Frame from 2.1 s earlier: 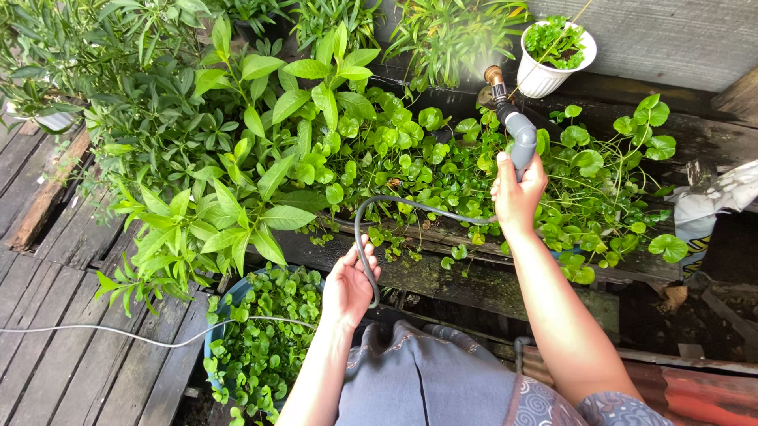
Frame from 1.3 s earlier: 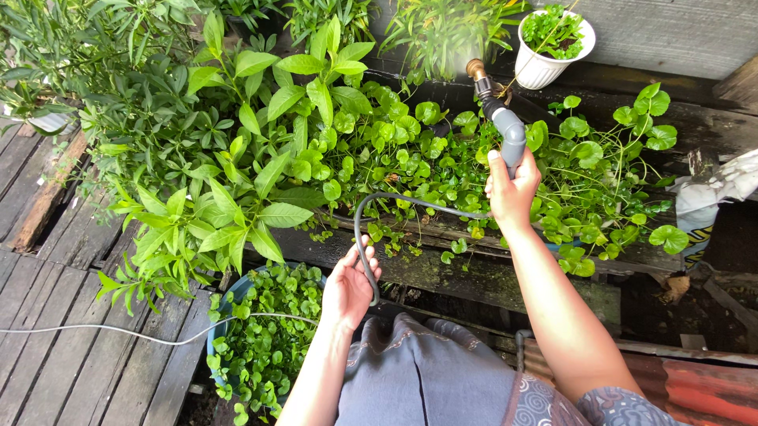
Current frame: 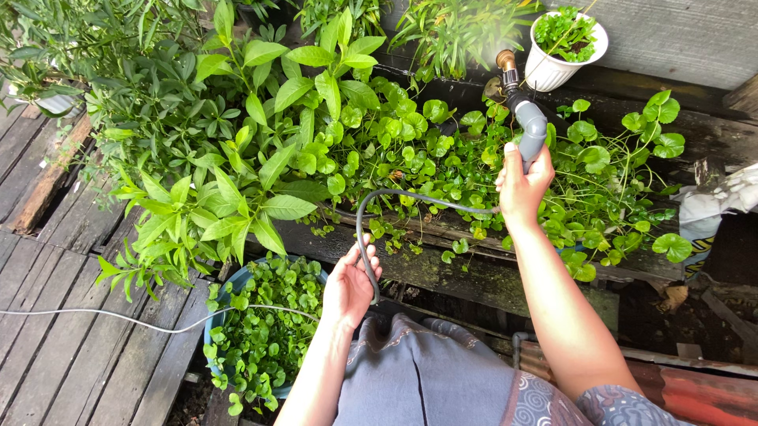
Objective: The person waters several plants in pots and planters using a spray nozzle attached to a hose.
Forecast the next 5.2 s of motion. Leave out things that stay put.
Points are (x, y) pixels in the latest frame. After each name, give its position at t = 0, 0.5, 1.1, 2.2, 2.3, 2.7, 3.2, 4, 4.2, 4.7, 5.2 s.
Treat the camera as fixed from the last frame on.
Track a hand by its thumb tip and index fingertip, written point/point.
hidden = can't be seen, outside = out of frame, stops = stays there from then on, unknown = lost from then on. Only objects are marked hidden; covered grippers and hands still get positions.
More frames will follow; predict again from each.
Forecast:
gray spray nozzle with brass tip: (528, 114) (534, 114) (535, 115) (523, 117) (524, 115) (529, 117) (536, 119) (537, 53) (535, 59) (537, 60) (541, 60)
thin gray hose: (367, 198) (368, 196) (369, 196) (370, 196) (371, 195) (372, 195) (374, 196) (379, 186) (380, 183) (386, 180) (390, 178)
left hand: (352, 249)/(368, 236) (354, 248)/(368, 234) (354, 246)/(370, 233) (354, 243)/(370, 232) (354, 243)/(370, 231) (355, 243)/(371, 232) (358, 243)/(373, 232) (366, 237)/(384, 223) (366, 235)/(386, 219) (373, 229)/(395, 212) (376, 226)/(397, 211)
right hand: (510, 144)/(513, 148) (515, 143)/(519, 145) (517, 145)/(521, 144) (508, 147)/(513, 148) (509, 147)/(513, 148) (513, 147)/(515, 151) (519, 146)/(521, 150) (521, 80)/(530, 90) (520, 85)/(527, 96) (521, 86)/(530, 98) (523, 87)/(532, 100)

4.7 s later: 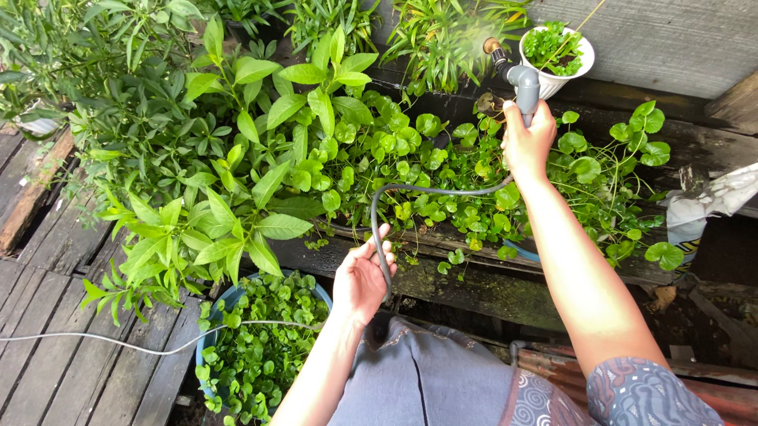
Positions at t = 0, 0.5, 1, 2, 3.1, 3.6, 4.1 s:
gray spray nozzle with brass tip: (522, 77) (526, 77) (476, 69) (429, 68) (536, 96) (543, 107) (540, 109)
thin gray hose: (378, 194) (381, 193) (355, 200) (322, 225) (359, 230) (368, 225) (368, 222)
left hand: (365, 244)/(387, 226) (369, 241)/(389, 225) (351, 251)/(370, 231) (326, 278)/(349, 257) (348, 283)/(370, 267) (358, 277)/(378, 262) (356, 272)/(378, 258)
right hand: (508, 102)/(516, 113) (510, 103)/(519, 115) (466, 100)/(476, 103) (423, 103)/(432, 108) (524, 116)/(528, 123) (534, 129)/(536, 131) (530, 130)/(532, 136)

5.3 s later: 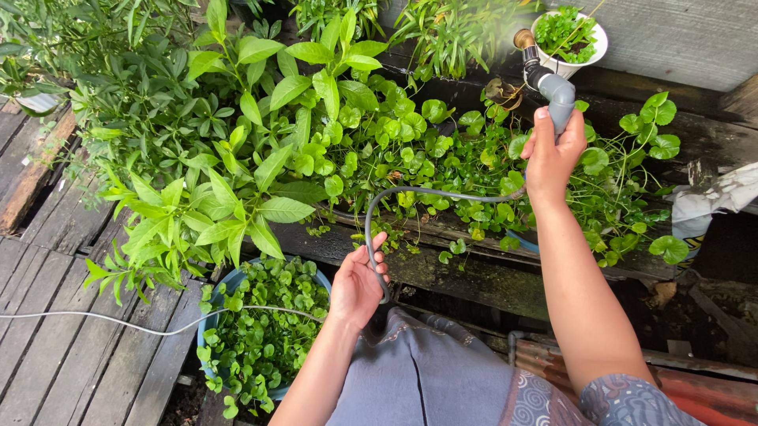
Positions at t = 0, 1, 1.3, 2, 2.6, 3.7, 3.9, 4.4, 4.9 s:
gray spray nozzle with brass tip: (554, 86) (533, 109) (536, 118) (549, 121) (541, 124) (539, 118) (540, 117) (546, 110) (533, 123)
left hand: (361, 248)/(383, 235) (364, 234)/(380, 214) (370, 236)/(382, 214) (368, 249)/(379, 226) (364, 248)/(373, 226) (365, 240)/(375, 220) stops
right hand: (543, 109)/(544, 115) (538, 132)/(521, 138) (550, 141)/(526, 150) (564, 148)/(536, 157) (556, 150)/(529, 156) (550, 142)/(529, 149) (546, 141)/(527, 149) (552, 137)/(534, 140) (538, 146)/(522, 154)

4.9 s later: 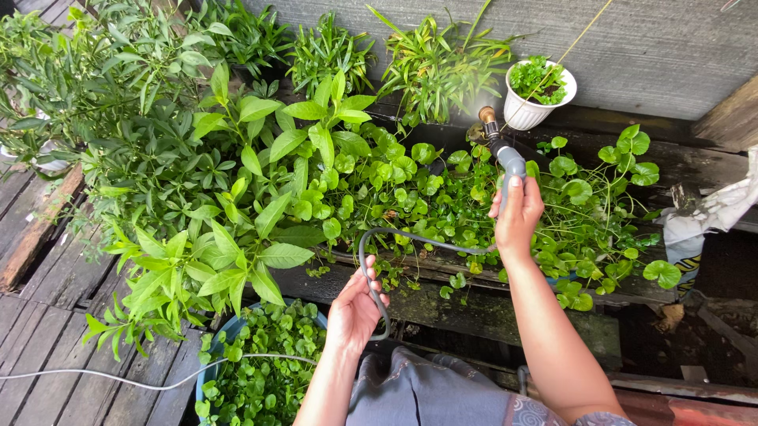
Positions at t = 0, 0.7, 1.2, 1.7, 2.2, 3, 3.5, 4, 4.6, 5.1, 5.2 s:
left hand: (361, 276)/(370, 256) (356, 278)/(365, 259) (356, 281)/(365, 262) (356, 283)/(365, 264) (357, 284)/(366, 264) (352, 286)/(361, 266) stops

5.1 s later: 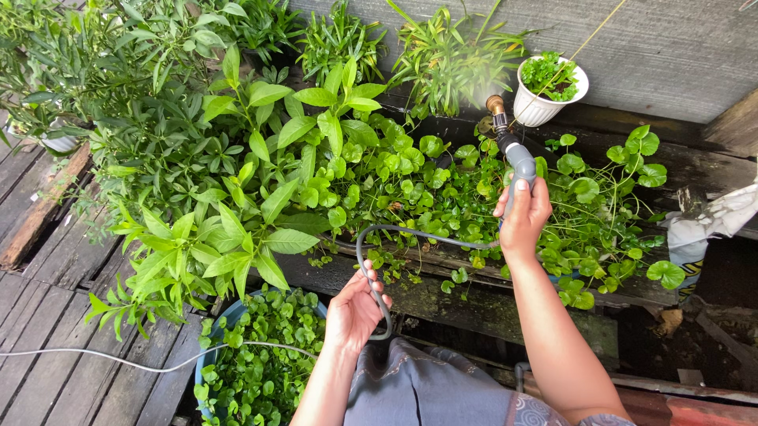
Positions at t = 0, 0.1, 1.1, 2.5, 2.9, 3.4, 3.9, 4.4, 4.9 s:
gray spray nozzle with brass tip: (518, 155) (518, 155) (523, 162) (516, 168) (517, 171) (517, 173) (511, 181) (513, 198) (521, 220)
thin gray hose: (362, 233) (363, 233) (362, 235) (358, 236) (357, 239) (356, 239) (356, 241) (362, 251) (377, 260)
left hand: (363, 277)/(369, 262) (363, 278)/(369, 262) (359, 277)/(367, 261) (351, 273)/(363, 259) (354, 275)/(362, 261) (353, 276)/(360, 262) (351, 276)/(360, 264) (351, 279)/(365, 267) (363, 284)/(381, 272)
right hand: (523, 182)/(510, 180) (524, 181)/(510, 180) (525, 188)/(514, 187) (519, 195)/(509, 195) (520, 196)/(510, 196) (519, 197)/(509, 194) (513, 204)/(503, 204) (513, 211)/(509, 220) (519, 231)/(517, 242)

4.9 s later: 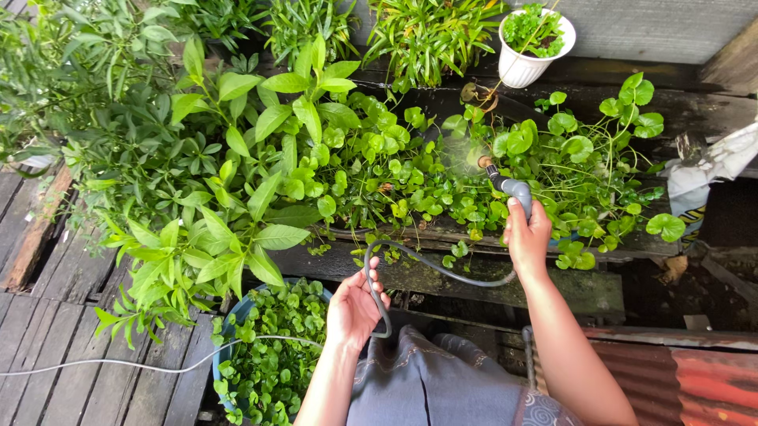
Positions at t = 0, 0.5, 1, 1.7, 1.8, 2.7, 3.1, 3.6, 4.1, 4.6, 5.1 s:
gray spray nozzle with brass tip: (514, 188) (509, 202) (518, 207) (520, 215) (520, 215) (614, 243) (619, 242) (603, 229) (584, 191) (595, 140) (600, 132)
thin gray hose: (370, 247) (377, 247) (377, 249) (376, 249) (377, 249) (426, 240) (430, 239) (420, 236) (398, 229) (394, 210) (392, 208)
left hand: (359, 273)/(375, 259) (365, 270)/(382, 257) (363, 272)/(381, 259) (364, 270)/(381, 258) (364, 271)/(381, 258) (407, 260)/(427, 252) (412, 259)/(432, 251) (402, 257)/(422, 247) (379, 258)/(398, 246) (371, 256)/(392, 240) (370, 255)/(390, 239)
right hand: (513, 200)/(512, 211) (506, 212)/(507, 223) (513, 217)/(512, 223) (509, 223)/(510, 225) (509, 223)/(510, 228) (599, 247)/(597, 256) (604, 245)/(602, 253) (587, 235)/(588, 235) (568, 199)/(572, 200) (575, 152)/(581, 149) (581, 143)/(583, 143)

